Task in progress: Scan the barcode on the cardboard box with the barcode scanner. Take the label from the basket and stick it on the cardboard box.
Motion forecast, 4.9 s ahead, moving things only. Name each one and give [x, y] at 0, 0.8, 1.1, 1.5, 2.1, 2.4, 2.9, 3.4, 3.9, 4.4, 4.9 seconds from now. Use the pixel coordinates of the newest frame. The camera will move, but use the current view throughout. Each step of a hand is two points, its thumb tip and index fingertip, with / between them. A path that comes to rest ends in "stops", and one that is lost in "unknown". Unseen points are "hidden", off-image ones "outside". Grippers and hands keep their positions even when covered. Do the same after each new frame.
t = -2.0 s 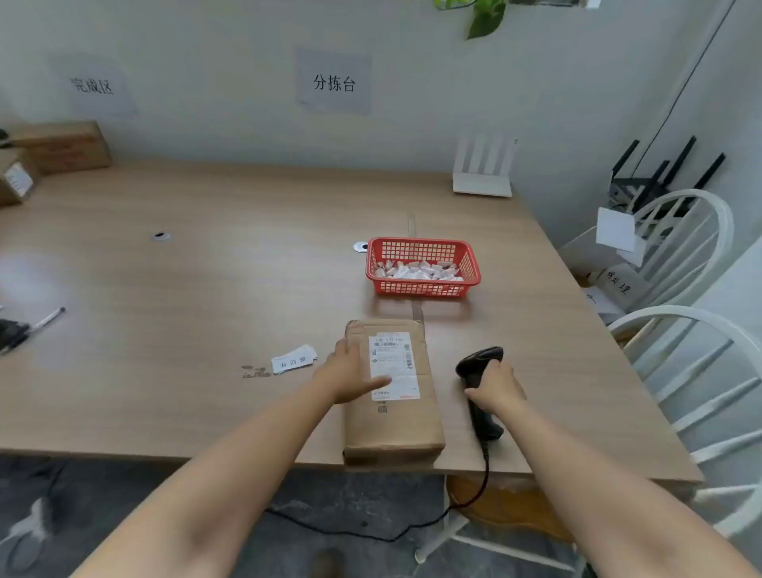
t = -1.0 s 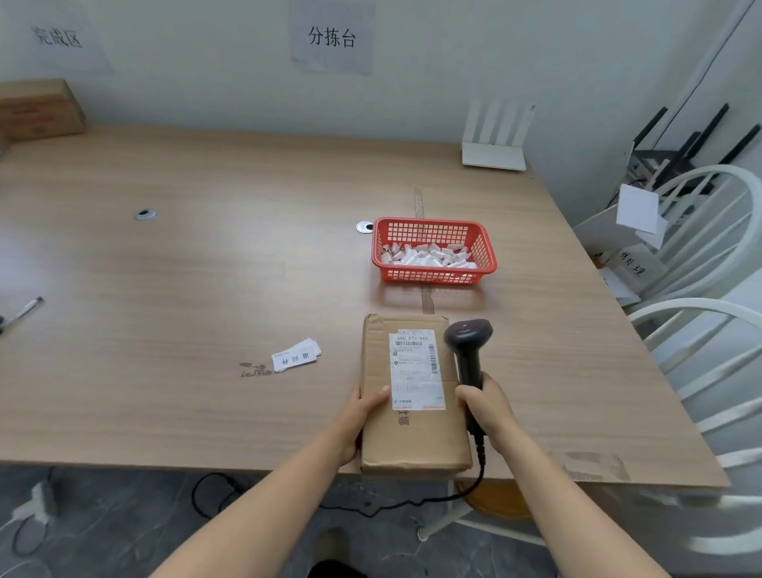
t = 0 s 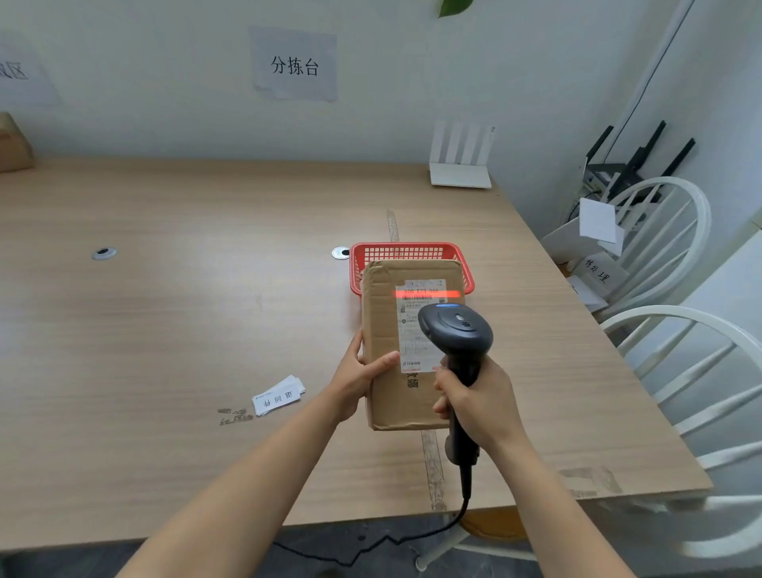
cardboard box with shipping label: [408, 346] [409, 375] stops
black barcode scanner: [461, 361] [477, 368] [494, 399] [477, 404] [460, 330] stops
white sticker label with printed characters: [277, 397] [277, 397] [277, 397] [277, 397] [292, 388] [290, 389] [273, 392] [290, 357] [369, 298] [381, 263] [369, 273]
stack of white labels: [279, 396] [279, 396] [279, 396] [279, 396] [295, 388] [294, 389] [277, 395] [283, 385] stops
left hand: [400, 354]/[386, 327] [393, 366]/[382, 365] [387, 372]/[376, 373] [321, 387]/[322, 379] [289, 394]/[282, 390] [288, 394]/[282, 381] [275, 380]/[271, 381] [297, 343]/[292, 347] [351, 304]/[354, 306] [371, 275]/[376, 279] [372, 279]/[377, 280]
right hand: [434, 369]/[439, 372] [454, 366]/[467, 361] [478, 400]/[503, 397] [460, 412]/[492, 409] [421, 344]/[432, 332] [318, 383]/[322, 367] [298, 398]/[301, 394] [295, 353]/[300, 346] [377, 290]/[371, 292] [381, 272]/[385, 268] [375, 280]/[374, 277]

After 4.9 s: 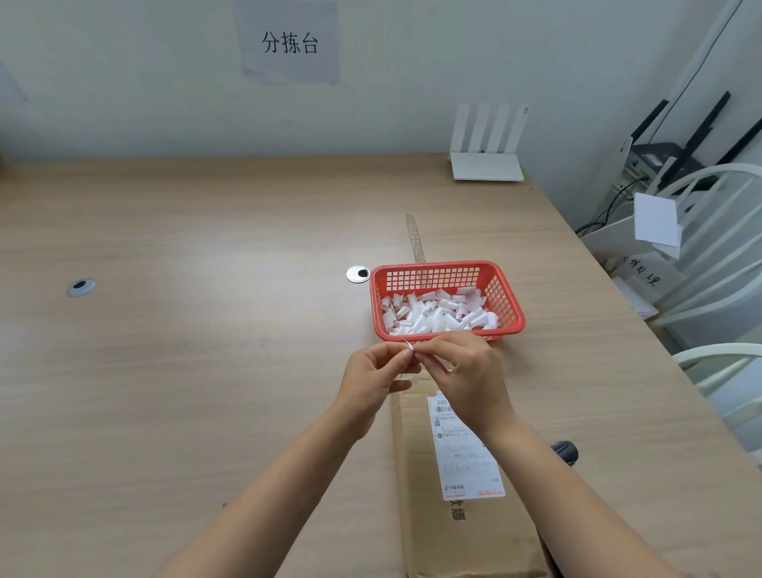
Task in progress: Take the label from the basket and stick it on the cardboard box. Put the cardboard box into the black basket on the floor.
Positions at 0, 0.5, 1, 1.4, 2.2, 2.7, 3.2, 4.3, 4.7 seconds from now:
white sticker label with printed characters: [411, 347] [411, 349] [418, 362] [488, 301] [469, 298] [459, 322] [454, 370] [452, 382] [457, 396]
translucent label backing paper: hidden hidden hidden [438, 314] [407, 303] hidden hidden hidden hidden
left hand: [413, 349]/[422, 353] [415, 352]/[419, 358] [415, 353]/[424, 358] [414, 327]/[419, 331] [410, 299]/[406, 295] [443, 331]/[443, 331] [437, 363]/[433, 349] [437, 438]/[406, 385] [457, 525]/[415, 425]
right hand: [419, 353]/[416, 349] [413, 356]/[413, 352] [424, 344]/[424, 351] [512, 300]/[509, 304] [476, 309]/[479, 307] [447, 350]/[457, 335] [473, 358]/[474, 357] [475, 443]/[483, 404] [461, 514]/[486, 444]

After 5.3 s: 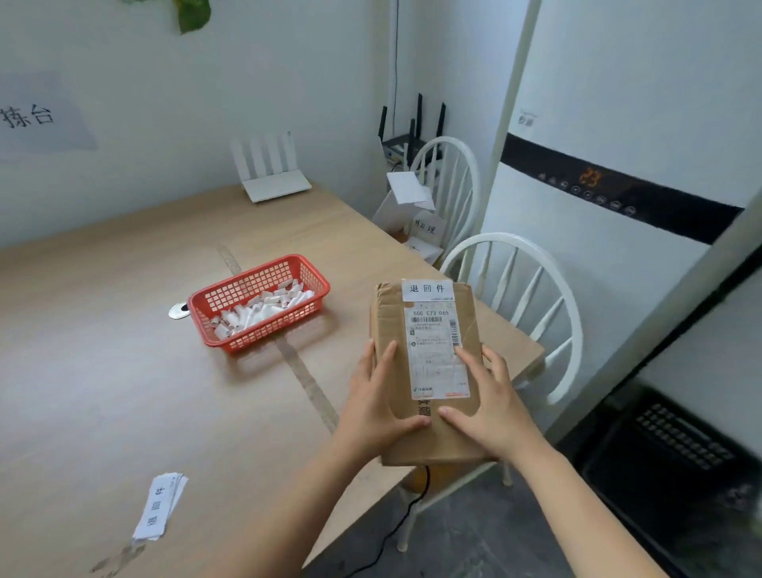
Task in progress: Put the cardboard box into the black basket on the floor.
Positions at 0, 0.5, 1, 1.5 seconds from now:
cardboard box with shipping label: [432, 371] [724, 475] outside [669, 480]
white sticker label with printed characters: [427, 290] outside outside [703, 442]
left hand: [433, 416]/[392, 335] outside/[721, 420] outside [677, 489]/[669, 447]
right hand: [435, 406]/[456, 343] outside outside [684, 493]/[703, 478]

